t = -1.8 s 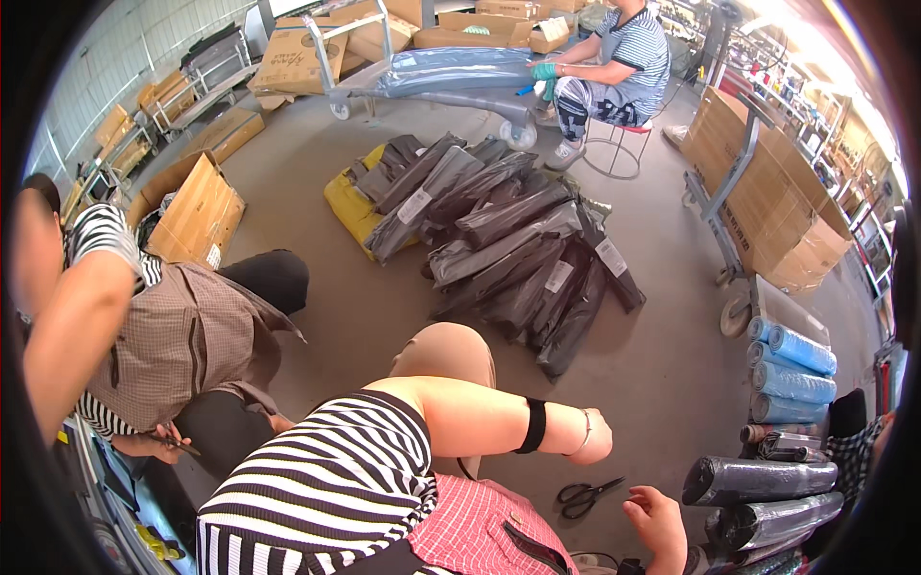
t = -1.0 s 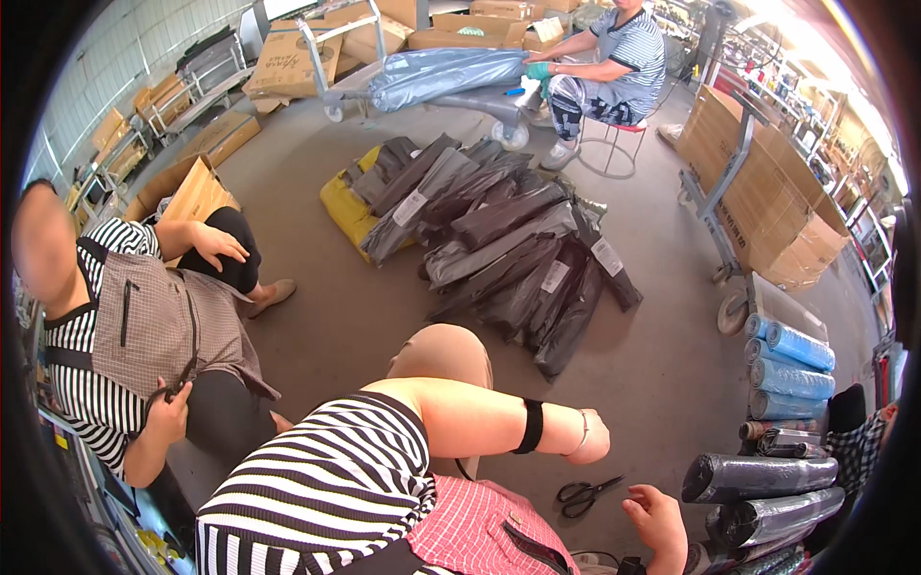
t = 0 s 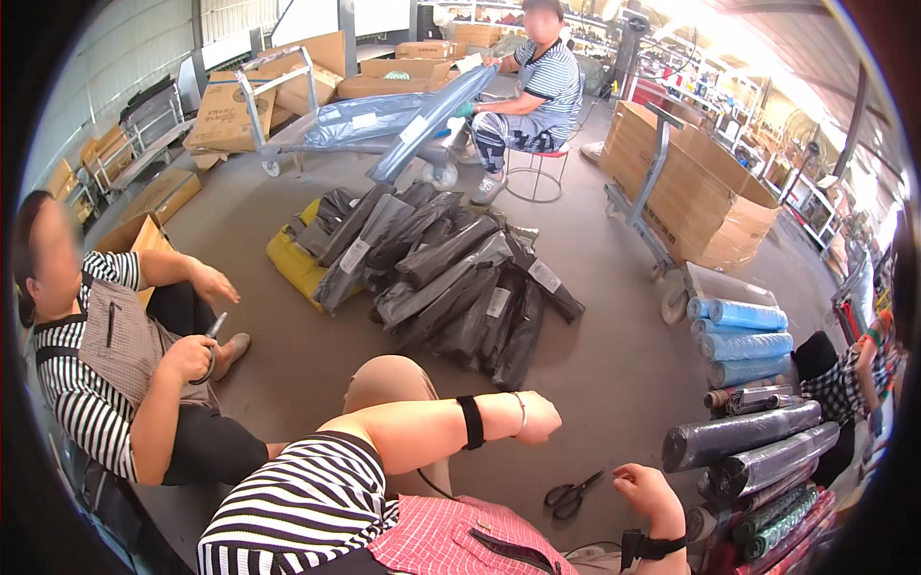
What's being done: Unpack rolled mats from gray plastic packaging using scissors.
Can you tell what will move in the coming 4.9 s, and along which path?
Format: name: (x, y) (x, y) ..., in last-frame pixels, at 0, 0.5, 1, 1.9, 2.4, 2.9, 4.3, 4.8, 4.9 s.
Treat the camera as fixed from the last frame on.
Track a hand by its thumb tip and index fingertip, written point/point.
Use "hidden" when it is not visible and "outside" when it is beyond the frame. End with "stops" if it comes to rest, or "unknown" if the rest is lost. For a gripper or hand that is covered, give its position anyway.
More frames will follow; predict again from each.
black scissors: (570, 496) (570, 496) (570, 496) (568, 498) (568, 498) (566, 479) (545, 503) (532, 511) (527, 512)
gray plastic mailer package: (432, 121) (432, 121) (432, 121) (484, 305) (518, 322) (559, 387) (543, 406) (552, 408) (551, 409)
left hand: (539, 434)/(535, 430) (500, 382)/(506, 372) (448, 287)/(434, 266) (476, 341)/(433, 325) (495, 357)/(480, 342) (507, 459)/(500, 438) (491, 474)/(492, 473) (501, 464)/(499, 465) (501, 464)/(500, 465)
right hand: (617, 482)/(618, 474) (614, 474)/(613, 470) (589, 458)/(586, 456) (554, 501)/(569, 506) (557, 502)/(562, 511) (557, 481)/(554, 485) (535, 503)/(535, 515) (535, 503)/(524, 524) (528, 509)/(519, 531)

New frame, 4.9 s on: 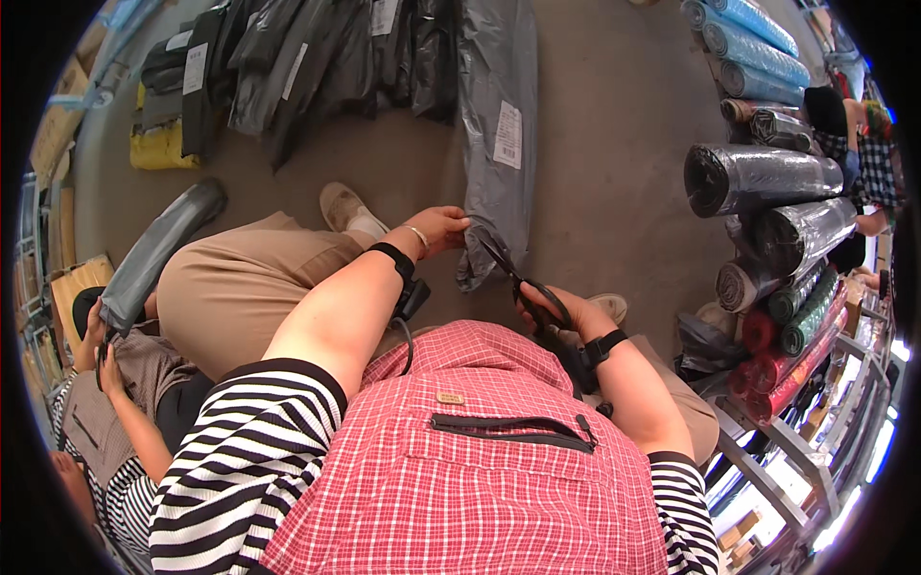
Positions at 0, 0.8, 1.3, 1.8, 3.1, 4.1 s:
black scissors: (524, 283) (507, 254) (530, 136) (560, 170) (577, 219) (577, 219)
gray plastic mailer package: (498, 144) (498, 131) (502, 145) (503, 130) (498, 94) (818, 137)
left hand: (469, 220)/(469, 221) (475, 220)/(475, 221) (486, 242)/(484, 245) (496, 226)/(491, 234) (506, 204)/(493, 192) unknown
right hand: (523, 281)/(522, 308) (499, 250)/(498, 275) (519, 113)/(522, 149) (542, 156)/(551, 185) (547, 229)/(548, 236) unknown

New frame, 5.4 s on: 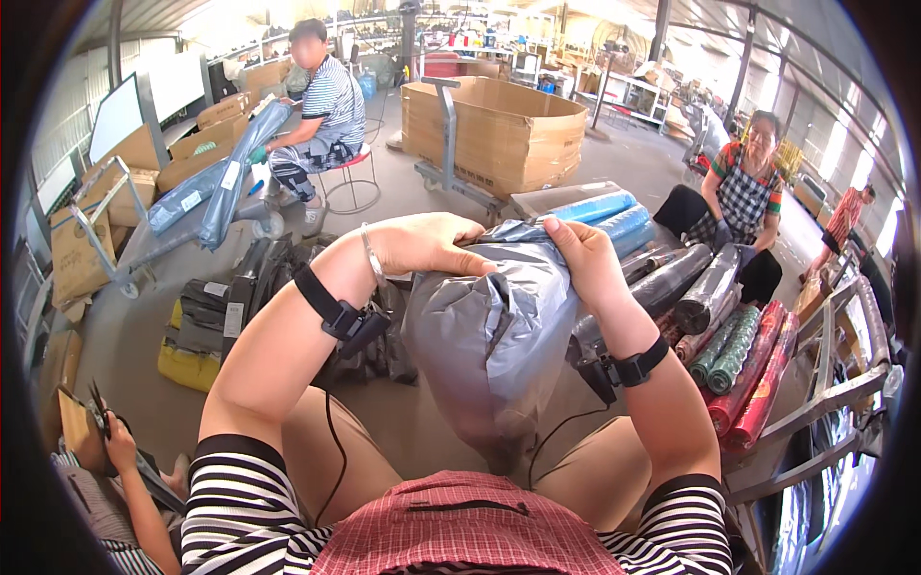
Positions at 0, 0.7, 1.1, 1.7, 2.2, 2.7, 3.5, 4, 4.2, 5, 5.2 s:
gray plastic mailer package: (489, 338) (503, 346) (506, 350) (526, 360) (532, 382) (533, 392) (454, 429) stops
rolled gray mat: hidden hidden hidden (530, 236) (548, 270) (563, 282) (492, 309) (490, 306) (519, 280) (492, 213) (486, 196)
left hand: (496, 281)/(484, 255) (469, 330)/(511, 240) (510, 295)/(517, 236) (505, 269)/(532, 242) (530, 311)/(561, 301) (499, 421)/(521, 420) (482, 374)/(493, 317) (474, 347)/(471, 305) (487, 363)/(475, 288) (475, 353)/(468, 302) (468, 368)/(468, 312)
right hand: (551, 218)/(537, 235) (538, 294)/(528, 260) (541, 293)/(546, 260) (562, 224)/(548, 225) (554, 233)/(546, 231) (588, 227)/(577, 201) (510, 314)/(539, 230) (469, 392)/(505, 345) (487, 366)/(516, 328) (457, 346)/(507, 267) (460, 344)/(506, 287)

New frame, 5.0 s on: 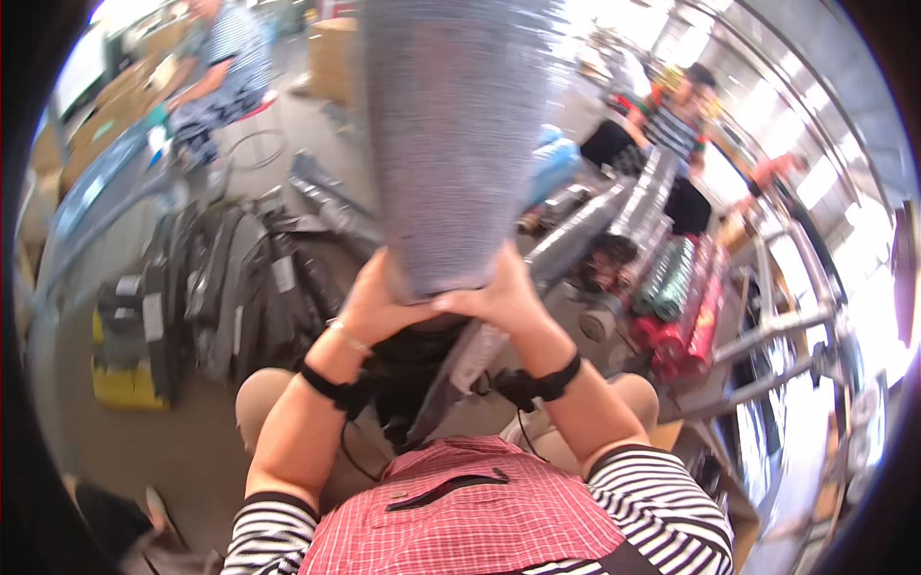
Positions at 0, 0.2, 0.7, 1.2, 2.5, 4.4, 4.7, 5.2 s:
gray plastic mailer package: (429, 374) (429, 374) (424, 384) (405, 356) (641, 314) hidden hidden hidden
rolled gray mat: (453, 144) (445, 125) (642, 185) (678, 227) hidden (676, 189) stops
left hand: (443, 305)/(424, 248) (440, 325)/(427, 260) (429, 341)/(423, 265) (378, 323)/(388, 305) (427, 222)/(445, 204) (448, 262)/(461, 264) (426, 256)/(435, 266) (388, 275)/(388, 290)
right hand: (432, 302)/(475, 204) (435, 299)/(475, 227) (586, 257)/(595, 217) (719, 197)/(703, 188) (689, 309)/(683, 292) (727, 362)/(728, 367) (644, 132)/(638, 129) (500, 178)/(501, 156)

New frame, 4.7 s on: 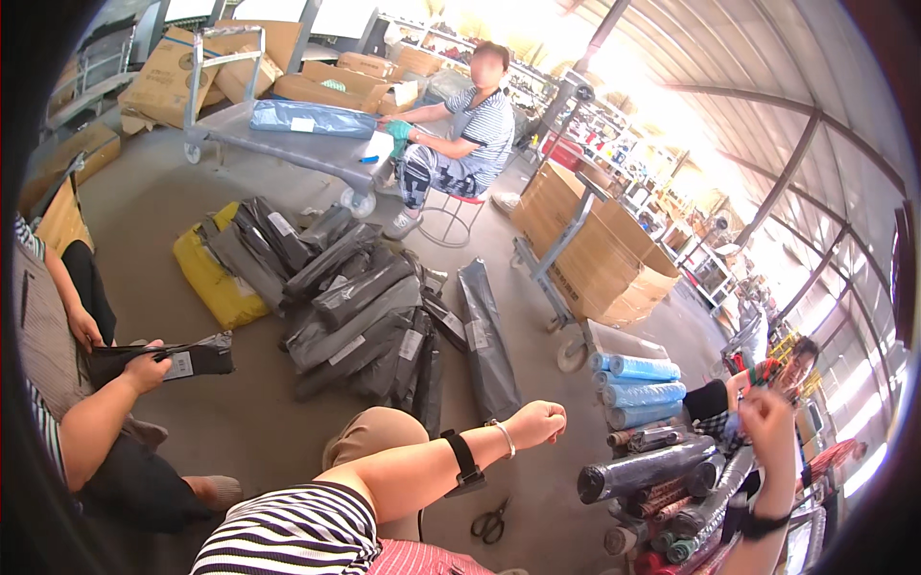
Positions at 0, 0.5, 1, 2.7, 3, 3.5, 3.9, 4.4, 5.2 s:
left hand: (559, 423)/(560, 433) (525, 418)/(515, 428) (541, 365)/(534, 301) (543, 356)/(522, 310) (537, 354)/(520, 311) (535, 354)/(520, 317) (535, 358)/(523, 321) (532, 353)/(517, 310) (536, 343)/(522, 322)
right hand: (749, 410)/(747, 406) (643, 400)/(650, 384) (646, 438)/(666, 416) (641, 432)/(662, 421) (638, 433)/(658, 421) (633, 433)/(650, 421) (631, 435)/(646, 423) (626, 438)/(639, 425) (637, 461)/(645, 447)

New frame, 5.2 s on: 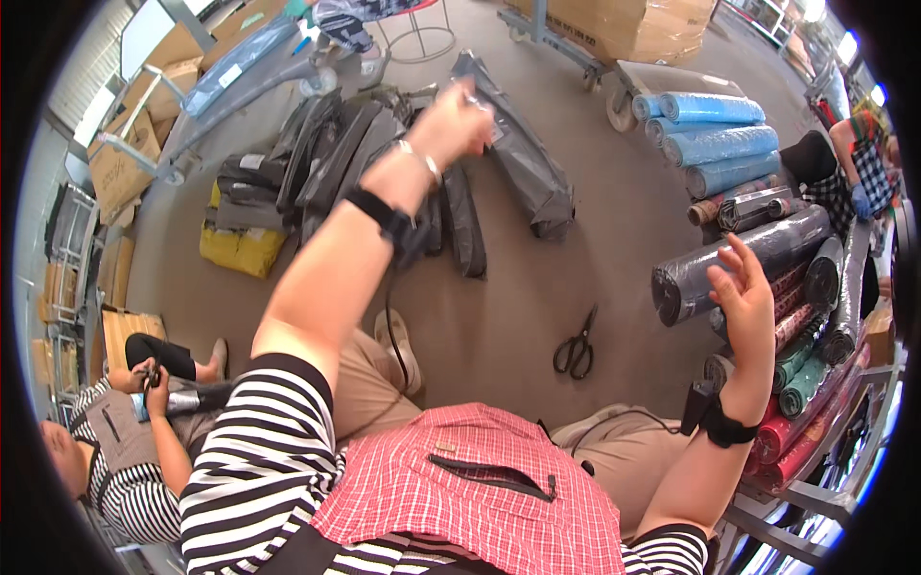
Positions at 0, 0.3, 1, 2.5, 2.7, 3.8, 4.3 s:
gray plastic mailer package: (515, 151) (515, 151) (524, 149) (551, 132) (539, 43) (602, 210) (608, 204)
left hand: (493, 111)/(475, 93) (524, 230)/(518, 220) (546, 215)/(531, 204) (555, 112)/(542, 121) outside unknown
right hand: (715, 268)/(729, 237) (715, 287)/(730, 259) (724, 307)/(737, 290) (710, 298)/(720, 270) (691, 279)/(702, 249) (745, 314)/(748, 221) (735, 256)/(728, 257)

